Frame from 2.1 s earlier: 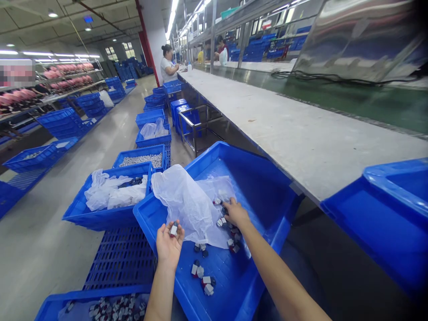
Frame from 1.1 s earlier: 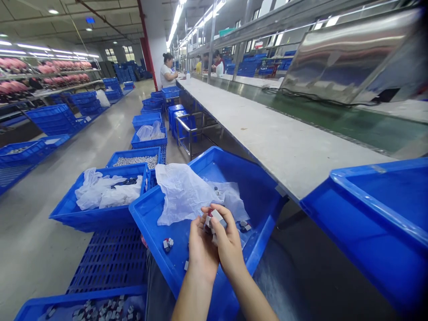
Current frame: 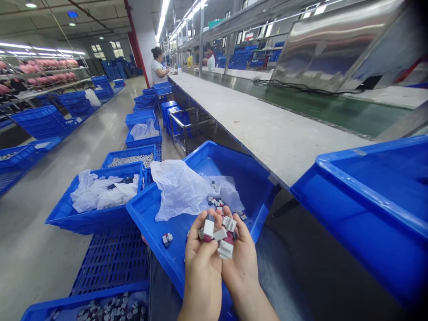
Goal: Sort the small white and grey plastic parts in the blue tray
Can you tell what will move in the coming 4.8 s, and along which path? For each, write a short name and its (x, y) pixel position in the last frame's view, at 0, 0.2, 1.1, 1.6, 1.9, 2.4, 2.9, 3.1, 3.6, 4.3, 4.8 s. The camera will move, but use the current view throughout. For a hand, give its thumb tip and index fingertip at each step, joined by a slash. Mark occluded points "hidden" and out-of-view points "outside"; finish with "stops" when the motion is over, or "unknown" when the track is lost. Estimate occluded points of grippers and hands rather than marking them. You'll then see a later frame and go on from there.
handful of white and grey plastic parts: (218, 234) (196, 242) (106, 305) hidden hidden hidden hidden hidden hidden hidden hidden
small white and grey plastic part: hidden hidden hidden hidden hidden hidden (215, 226) (215, 226) (214, 230) (130, 261) hidden
cluster of white and grey plastic parts: (195, 264) (195, 264) (195, 264) (195, 264) (195, 264) (195, 264) (195, 264) (195, 264) (195, 264) (195, 264) (187, 255)
left hand: (213, 236)/(202, 213) (194, 235)/(194, 219) (113, 286)/(120, 274) unknown
right hand: (231, 215)/(227, 209) (237, 213)/(233, 209) (218, 215)/(220, 209) (222, 215)/(225, 214) (212, 227)/(212, 222) (215, 237)/(211, 227) (217, 230)/(211, 226) (215, 230)/(209, 226) (219, 227)/(211, 221) (211, 230)/(207, 222) (194, 268)/(181, 259)

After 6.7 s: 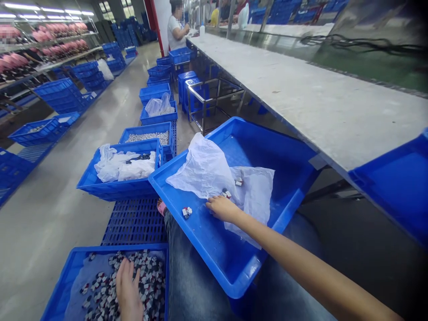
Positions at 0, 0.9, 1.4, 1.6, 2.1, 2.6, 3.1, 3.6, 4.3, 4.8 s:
small bunch of white and grey plastic parts: (211, 204) (204, 229) hidden hidden hidden hidden hidden hidden hidden hidden
small white, grey and red plastic part: (187, 212) (187, 212) (184, 207) (196, 208) (181, 252) hidden hidden hidden hidden hidden
bunch of white and grey plastic parts: hidden hidden hidden hidden hidden (212, 201) (204, 215) (199, 223) (201, 229) (202, 233)
left hand: (127, 260)/(124, 250) (205, 233)/(202, 217) unknown
right hand: (211, 211)/(209, 211) (211, 243)/(209, 243) (181, 211)/(181, 208) (192, 207)/(185, 207) (186, 245)/(175, 234) (209, 205)/(212, 200) (211, 215)/(203, 205) (218, 206)/(211, 199) (225, 196)/(215, 198) (222, 213)/(215, 205)

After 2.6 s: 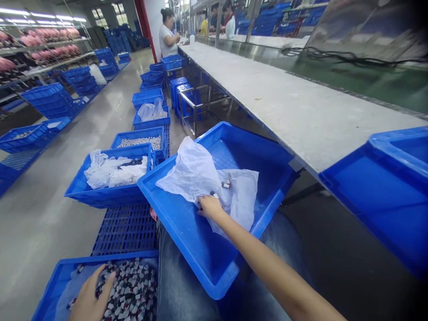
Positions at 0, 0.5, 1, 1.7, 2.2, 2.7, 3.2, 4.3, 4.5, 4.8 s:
bunch of white and grey plastic parts: (201, 204) (188, 218) (184, 227) (186, 232) (185, 237) (192, 239) (192, 232) (181, 228) (183, 230) (187, 230)
left hand: (113, 276)/(109, 267) (195, 224)/(192, 213) (189, 223)/(188, 212) (198, 224)/(196, 230) (198, 230)/(196, 229) (202, 232)/(202, 223) (194, 229)/(196, 228) (182, 225)/(183, 221) (184, 226)/(185, 223) (188, 229)/(188, 224)
right hand: (198, 208)/(201, 203) (195, 218)/(187, 209) (204, 209)/(198, 202) (209, 199)/(201, 201) (202, 216)/(197, 208) (201, 220)/(203, 218) (206, 195)/(208, 193) (229, 182)/(218, 185) (214, 180)/(215, 185) (205, 194)/(207, 192)

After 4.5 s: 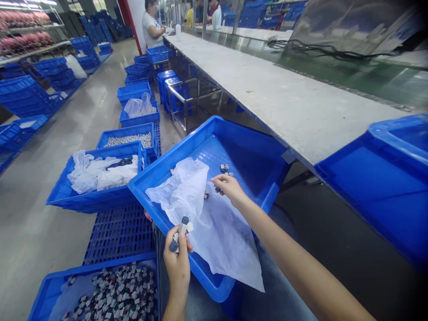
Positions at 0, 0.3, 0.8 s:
few white and grey plastic parts: (206, 195) (208, 193) (225, 207)
right hand: (210, 177)/(212, 182) (201, 192)/(203, 190) (219, 214)/(210, 198)

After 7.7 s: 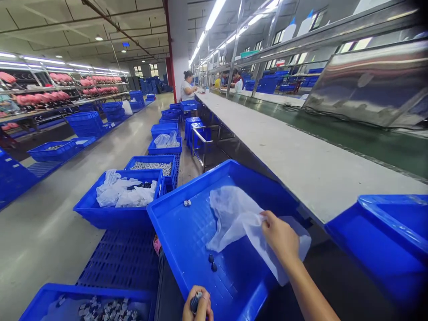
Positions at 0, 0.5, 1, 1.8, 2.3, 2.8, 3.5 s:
white translucent plastic bag: (253, 223) (248, 206) stops
bunch of white and grey plastic parts: hidden (194, 295) (185, 285) (170, 267) (174, 264) (174, 265) (160, 265)
dark grey plastic parts: (213, 263) (213, 263) (200, 256) (190, 225) (194, 233) (198, 238) hidden
right hand: (264, 221)/(258, 214) (214, 244)/(214, 225) (206, 261)/(199, 262) (192, 225)/(192, 222) (198, 230)/(194, 226) (200, 231)/(197, 233) (187, 245)/(188, 251)

